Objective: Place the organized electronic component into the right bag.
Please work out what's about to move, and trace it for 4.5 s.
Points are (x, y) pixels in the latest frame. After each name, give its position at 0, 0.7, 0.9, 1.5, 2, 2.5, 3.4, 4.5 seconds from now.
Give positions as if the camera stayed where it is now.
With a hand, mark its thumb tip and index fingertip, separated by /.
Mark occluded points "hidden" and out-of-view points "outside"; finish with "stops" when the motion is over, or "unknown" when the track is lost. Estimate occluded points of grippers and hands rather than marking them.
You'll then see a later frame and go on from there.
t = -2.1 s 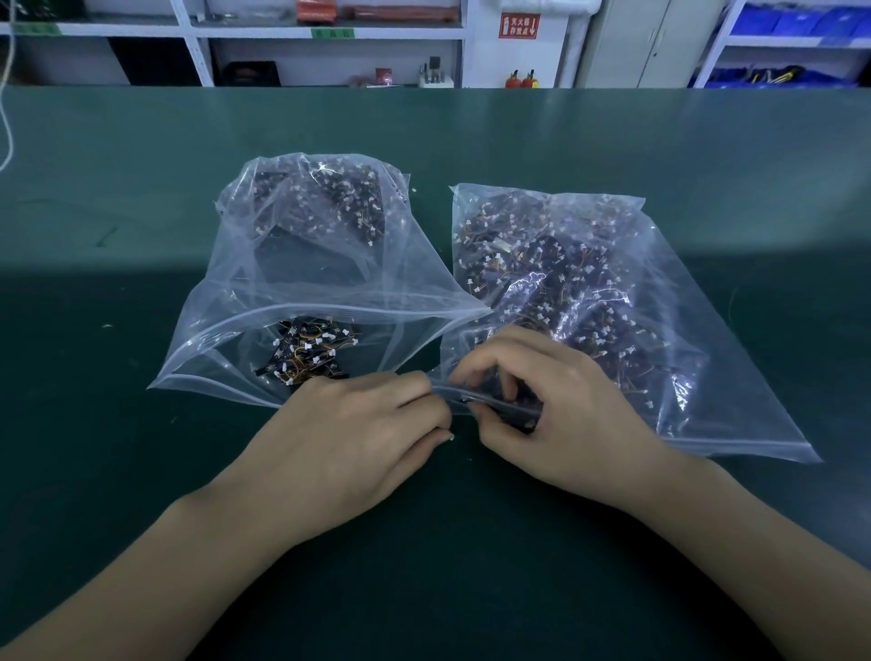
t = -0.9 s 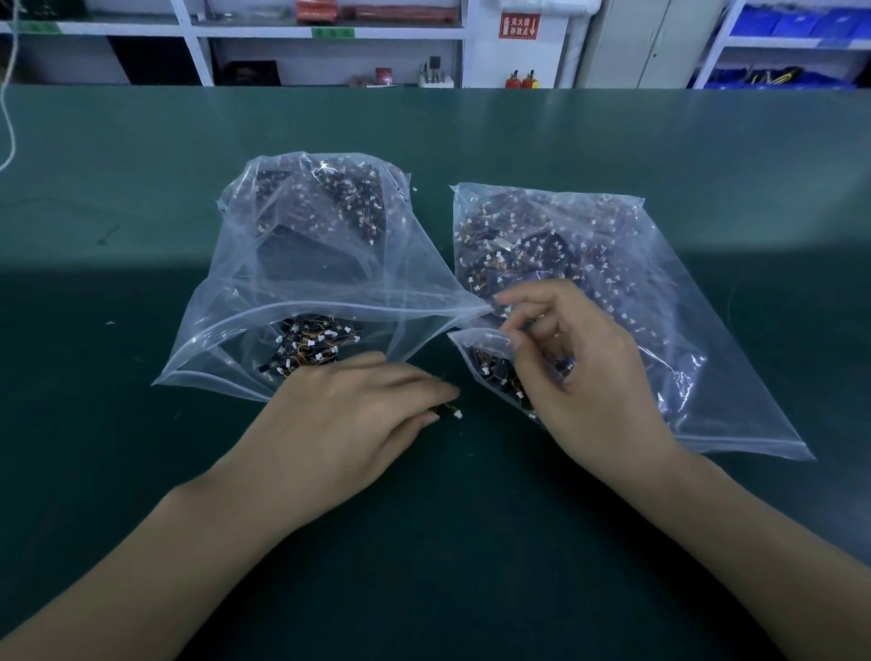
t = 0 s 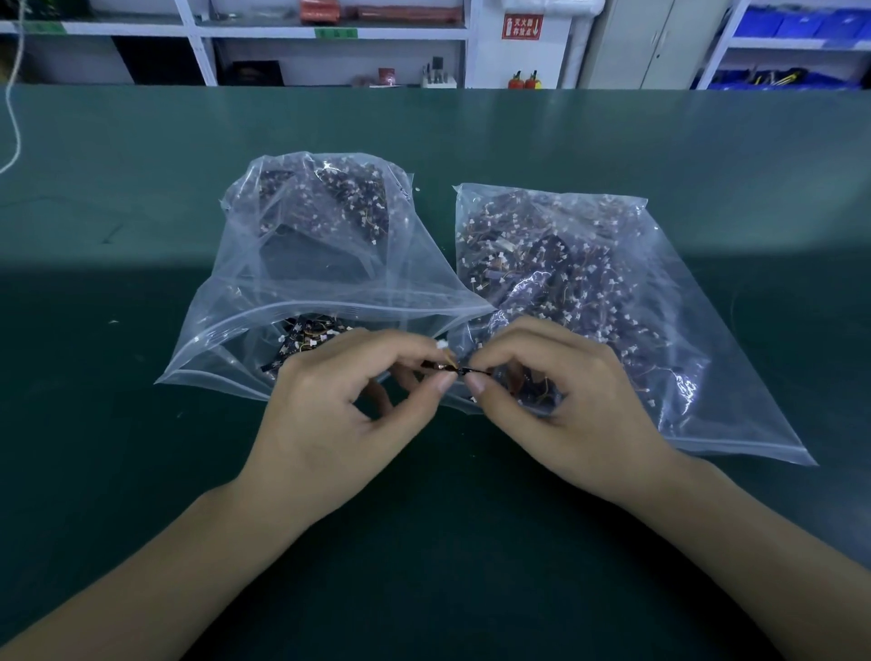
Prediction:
small black circuit board with wired white plug: (449, 367) (452, 370) (452, 371) (431, 345) (469, 380) hidden hidden hidden
small black circuit board with wired white plug: hidden hidden hidden hidden hidden hidden (348, 330) (473, 370)
left hand: (438, 373)/(438, 358) (434, 378)/(431, 378) (434, 377)/(432, 377) (404, 348)/(427, 330) (438, 366)/(433, 374) (448, 397)/(458, 397) (332, 336)/(345, 324) (439, 380)/(452, 374)
right hand: (476, 377)/(478, 381) (479, 376)/(479, 379) (478, 375)/(478, 379) (495, 386)/(478, 365) (495, 376)/(486, 365) (490, 382)/(478, 370) (474, 394)/(473, 370) (477, 368)/(472, 360)

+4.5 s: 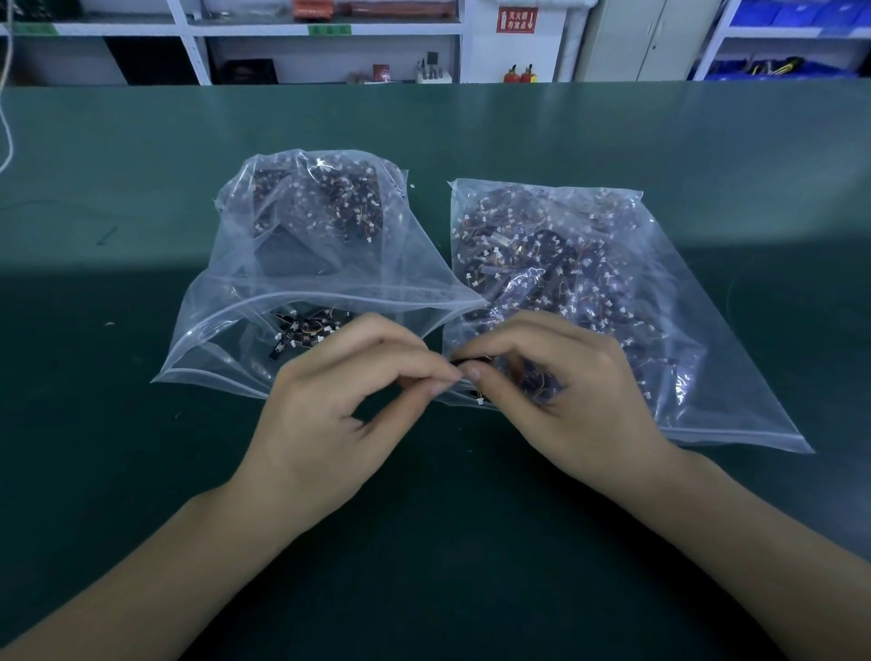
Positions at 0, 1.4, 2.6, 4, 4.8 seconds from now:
small black circuit board with wired white plug: (468, 365) (450, 371) (472, 377) hidden hidden
small black circuit board with wired white plug: hidden hidden hidden (373, 349) (440, 364)
left hand: (434, 376)/(446, 370) (425, 375)/(417, 393) (431, 365)/(423, 381) (366, 345)/(359, 357) (445, 388)/(432, 342)
right hand: (472, 363)/(467, 355) (467, 370)/(460, 375) (504, 376)/(494, 367) (464, 400)/(470, 373) (467, 367)/(458, 356)

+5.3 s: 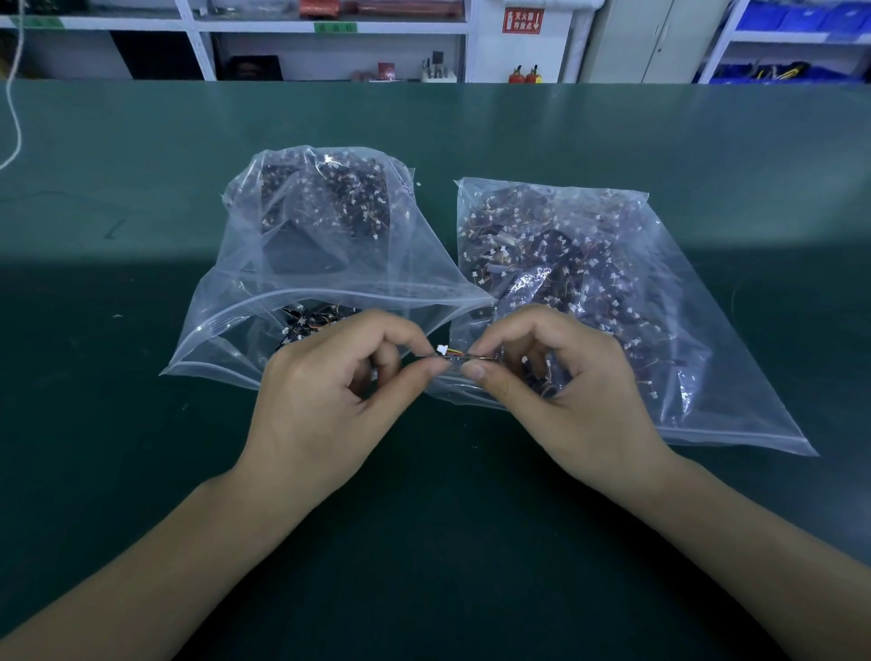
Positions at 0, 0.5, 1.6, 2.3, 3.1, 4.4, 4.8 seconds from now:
small black circuit board with wired white plug: (452, 356) (457, 360) (458, 364) (440, 338) hidden hidden hidden
small black circuit board with wired white plug: hidden hidden hidden hidden hidden (371, 346) (453, 365)
left hand: (434, 358)/(419, 352) (432, 354)/(424, 353) (435, 363)/(426, 364) (415, 343)/(415, 344) (439, 376)/(441, 388) (375, 357)/(375, 346) (429, 356)/(429, 353)
right hand: (470, 366)/(479, 364) (474, 369)/(483, 365) (473, 365)/(481, 365) (473, 393)/(466, 340) (500, 377)/(479, 341) (472, 395)/(474, 367) (461, 380)/(464, 359)

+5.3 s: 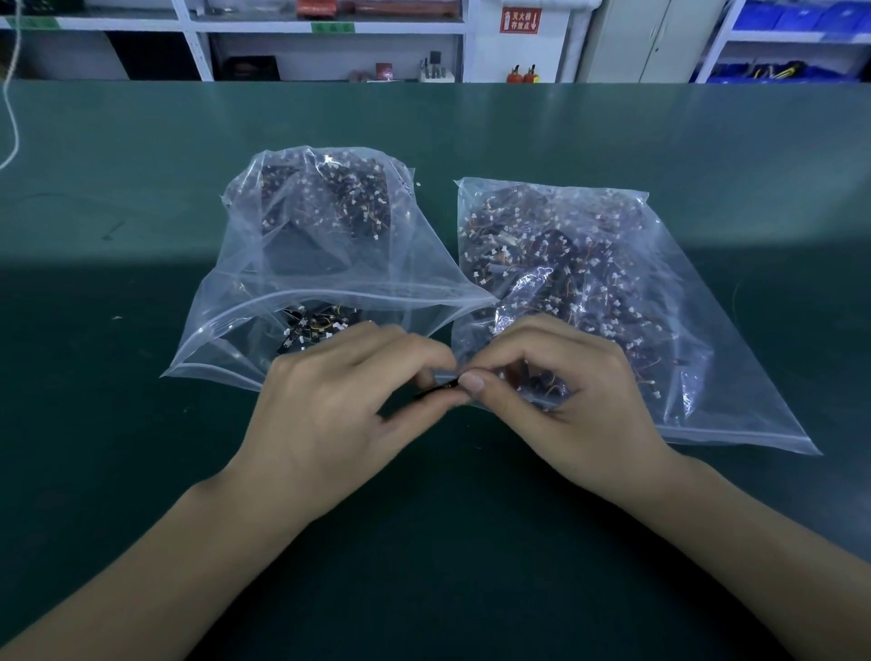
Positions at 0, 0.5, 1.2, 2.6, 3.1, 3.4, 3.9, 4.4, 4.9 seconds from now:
small black circuit board with wired white plug: (446, 386) (455, 382) (454, 380) (471, 383) (478, 365) (483, 370) hidden hidden hidden
left hand: (460, 381)/(435, 373) (454, 381)/(424, 386) (456, 387)/(427, 388) (450, 386)/(449, 375) (445, 370)/(457, 359) (449, 362)/(454, 370) (468, 397)/(478, 388) (426, 359)/(426, 371) (374, 359)/(384, 345)
right hand: (473, 371)/(472, 380) (471, 378)/(476, 380) (472, 374)/(477, 378) (514, 375)/(488, 347) (514, 357)/(493, 344) (511, 367)/(489, 354) (483, 396)/(471, 361) (512, 381)/(485, 366) (474, 387)/(478, 370)

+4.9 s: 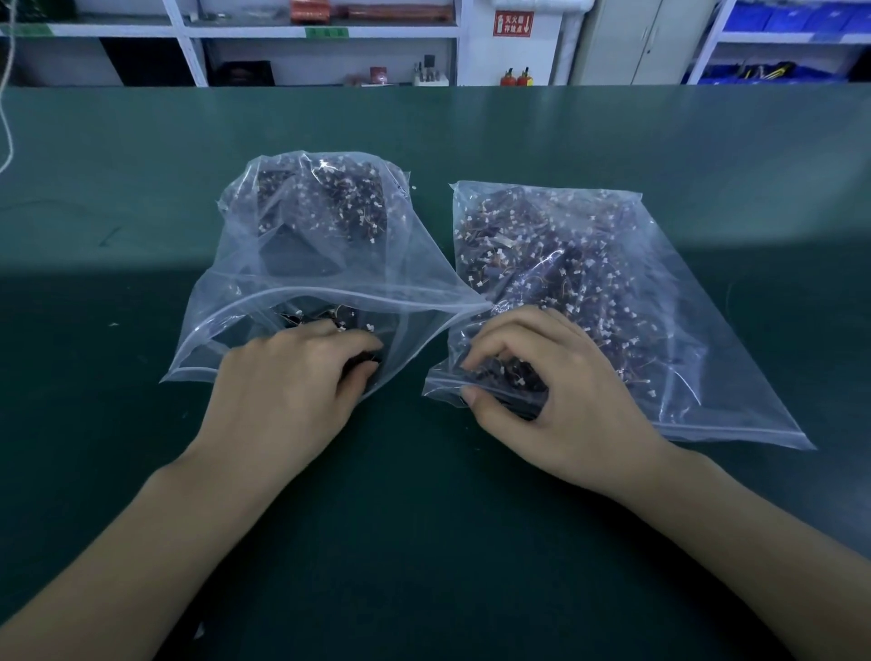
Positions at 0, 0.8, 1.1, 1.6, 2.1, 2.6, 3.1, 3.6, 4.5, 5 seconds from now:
small black circuit board with wired white plug: (367, 356) (462, 359) (461, 364) (460, 368) (463, 372) (462, 375) (441, 338) (475, 377) hidden hidden
left hand: (372, 361)/(382, 348) (434, 362)/(440, 359) (450, 374)/(443, 364) (439, 373)/(433, 372) (441, 375)/(435, 381) (441, 376)/(435, 382) (415, 349)/(412, 349) (434, 375)/(434, 387) (461, 382)/(455, 389) (384, 357)/(356, 355)
right hand: (471, 388)/(475, 371) (479, 362)/(478, 352) (480, 360)/(479, 357) (475, 365)/(488, 366) (476, 367)/(488, 370) (474, 368)/(487, 371) (471, 395)/(472, 339) (510, 366)/(492, 349) (483, 387)/(468, 356) (497, 392)/(481, 373)

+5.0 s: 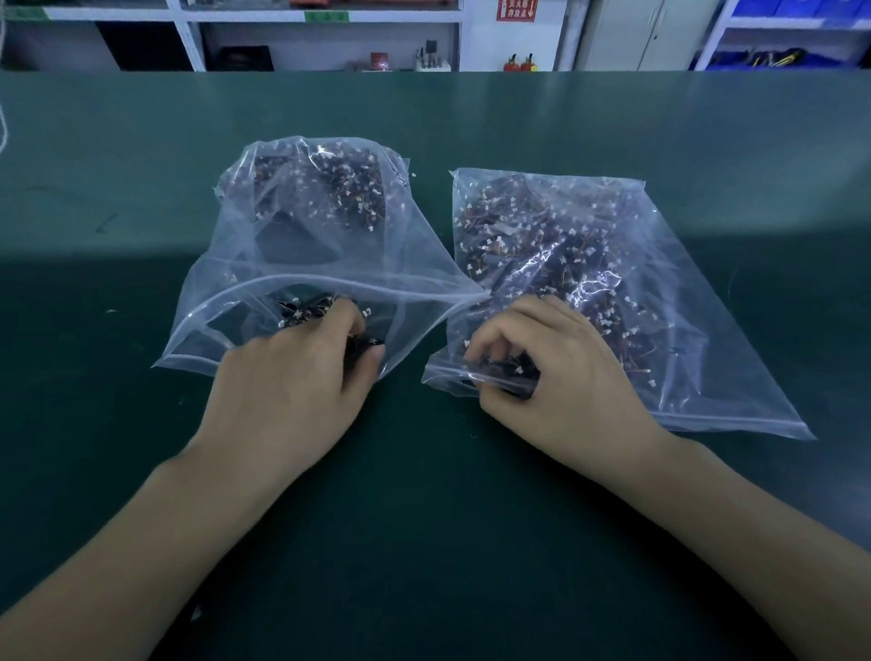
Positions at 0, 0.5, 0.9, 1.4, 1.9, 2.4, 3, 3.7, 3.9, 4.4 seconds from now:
small black circuit board with wired white plug: (370, 342) (378, 342) (414, 336) (459, 344) (456, 341) (453, 349) (454, 349) (442, 326) (458, 352) (478, 365)
small black circuit board with wired white plug: hidden hidden hidden (404, 401) (382, 436) (382, 436) (382, 436) (382, 436) (382, 436) hidden
left hand: (381, 344)/(353, 342) (372, 345)/(358, 354) (410, 329)/(394, 334) (428, 346)/(425, 330) (424, 340)/(424, 337) (424, 348)/(424, 357) (425, 349)/(425, 360) (402, 323)/(411, 309) (420, 344)/(431, 335) (435, 345)/(437, 358)
right hand: (495, 380)/(478, 360) (463, 376)/(478, 364) (454, 380)/(459, 343) (476, 348)/(475, 343) (478, 344)/(471, 338) (478, 350)/(472, 349) (477, 349)/(472, 354) (477, 380)/(477, 334) (509, 365)/(493, 344) (509, 356)/(494, 341)

